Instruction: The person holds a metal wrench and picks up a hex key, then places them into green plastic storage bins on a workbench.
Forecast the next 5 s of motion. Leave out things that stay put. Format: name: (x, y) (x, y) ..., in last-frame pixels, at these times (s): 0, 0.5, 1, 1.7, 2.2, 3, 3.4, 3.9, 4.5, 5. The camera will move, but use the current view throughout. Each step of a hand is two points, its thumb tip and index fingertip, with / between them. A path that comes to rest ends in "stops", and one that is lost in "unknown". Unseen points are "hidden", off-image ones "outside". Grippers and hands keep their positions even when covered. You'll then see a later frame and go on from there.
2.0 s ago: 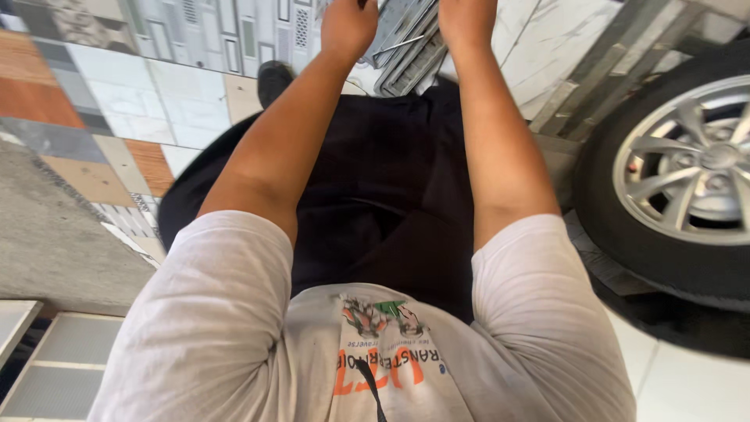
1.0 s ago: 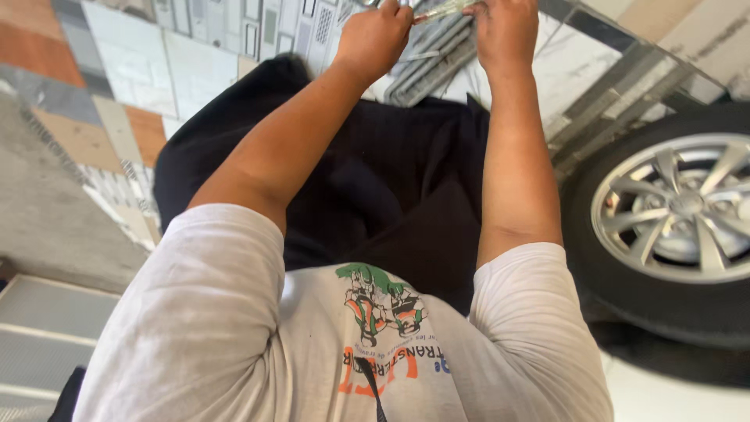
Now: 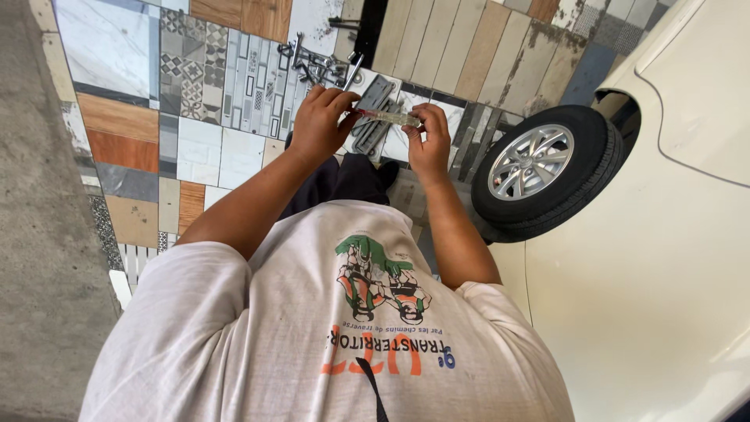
clear-handled tester screwdriver with red shaft: (386, 117) (338, 137) (319, 243) (277, 351) outside outside outside outside outside outside
left hand: (356, 115)/(357, 99) (305, 158)/(296, 155) (310, 278)/(300, 284) (280, 380)/(268, 390) outside outside outside outside outside outside
right hand: (402, 120)/(413, 112) (355, 140)/(359, 121) (330, 227)/(323, 219) (279, 324)/(268, 332) (264, 418)/outside outside outside outside outside outside

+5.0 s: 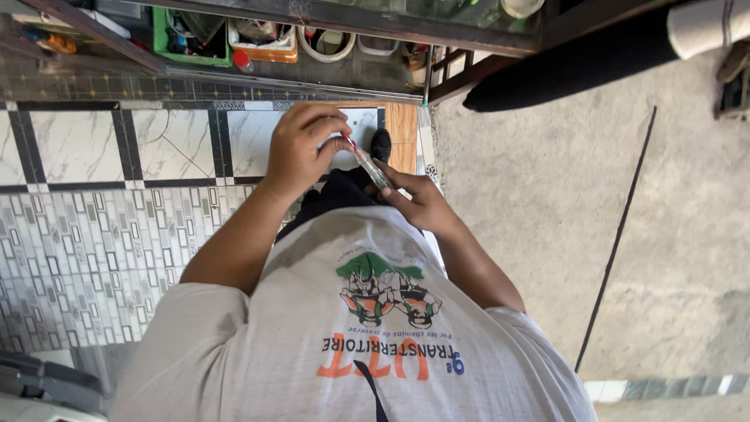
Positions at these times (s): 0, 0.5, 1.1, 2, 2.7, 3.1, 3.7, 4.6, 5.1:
clear-handled tester screwdriver with red shaft: (367, 164) (454, 18) outside outside outside outside hidden hidden hidden
left hand: (354, 143)/(344, 128) (447, 42)/(430, 11) outside outside (255, 75)/(225, 61) (170, 205)/(157, 197) (121, 337)/(124, 328) (207, 404)/(216, 400) outside
right hand: (384, 191)/(376, 163) (469, 55)/(459, 37) (473, 0)/outside outside (345, 11)/outside (224, 115)/(214, 117) (102, 236)/(112, 239) (117, 375)/(129, 375) outside

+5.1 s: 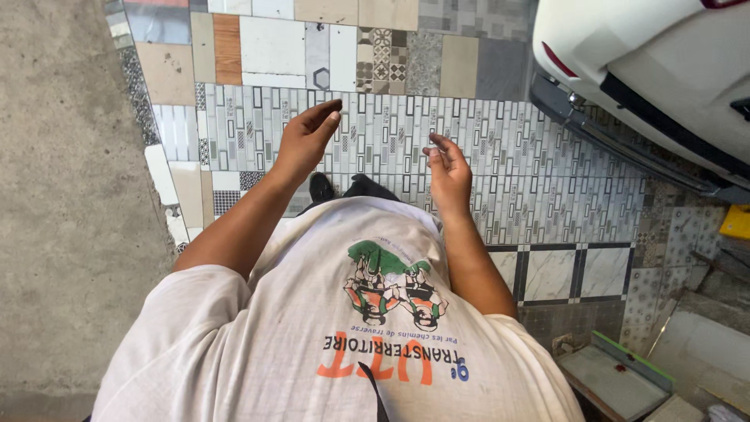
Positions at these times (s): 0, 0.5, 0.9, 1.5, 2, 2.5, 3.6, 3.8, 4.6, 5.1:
left hand: (337, 116)/(339, 104) (268, 67)/(270, 59) outside outside outside outside outside outside outside outside
right hand: (433, 150)/(434, 136) (385, 55)/(380, 43) outside outside outside outside outside outside outside outside

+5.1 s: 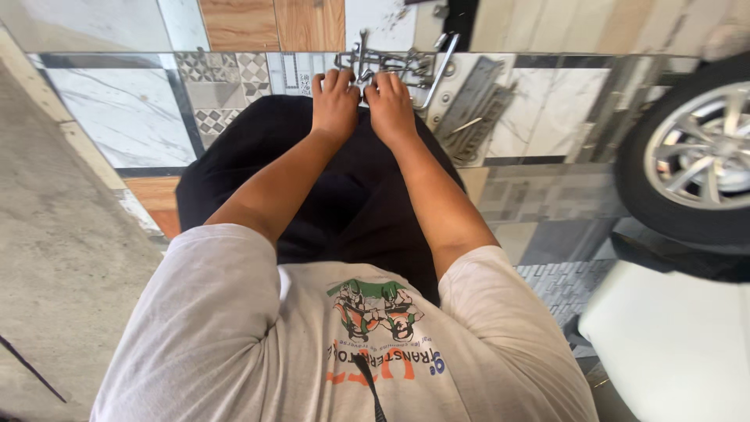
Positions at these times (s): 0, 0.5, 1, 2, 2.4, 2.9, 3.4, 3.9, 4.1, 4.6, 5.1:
left hand: (353, 100)/(354, 95) (447, 272)/(459, 263) outside outside outside outside outside outside outside outside outside
right hand: (369, 99)/(369, 94) (508, 306)/(517, 306) outside outside outside outside outside outside outside outside outside

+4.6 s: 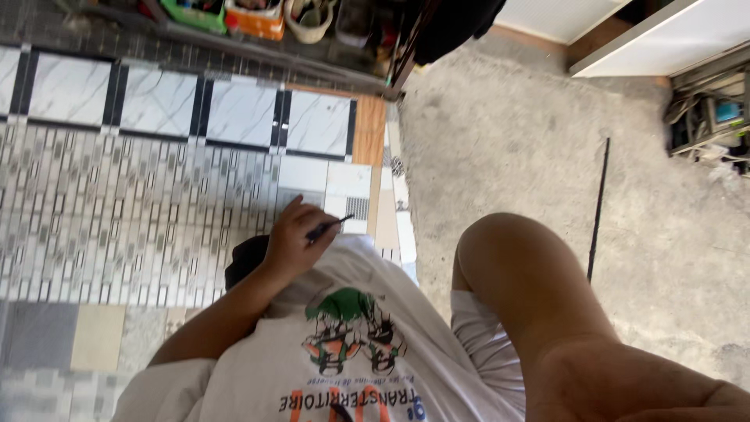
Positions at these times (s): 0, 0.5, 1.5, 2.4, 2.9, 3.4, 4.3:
black hex key: (329, 226) (331, 139) outside outside outside hidden hidden
left hand: (335, 227)/(331, 222) (328, 143)/(328, 139) outside outside outside outside outside
right hand: (511, 408)/(514, 387) (381, 93)/(398, 64) outside outside outside outside outside

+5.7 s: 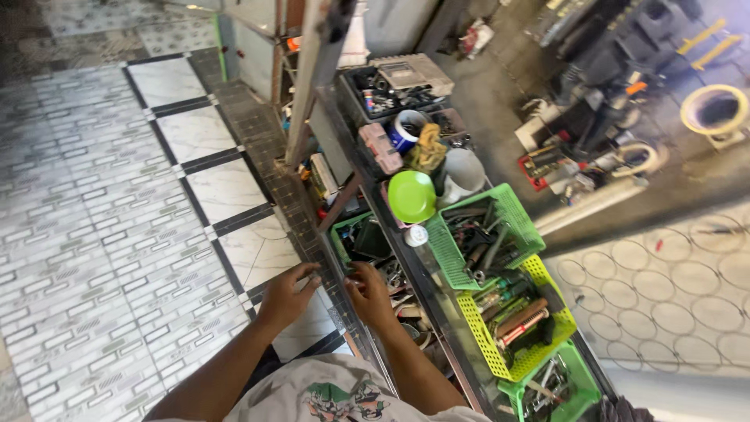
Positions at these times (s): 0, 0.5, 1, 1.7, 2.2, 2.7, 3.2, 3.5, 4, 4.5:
left hand: (318, 281)/(317, 267) (188, 298)/(178, 290) (78, 302)/(60, 309) outside outside outside outside outside unknown
right hand: (346, 282)/(350, 266) (231, 259)/(223, 244) (95, 253)/(69, 249) outside outside outside outside outside unknown

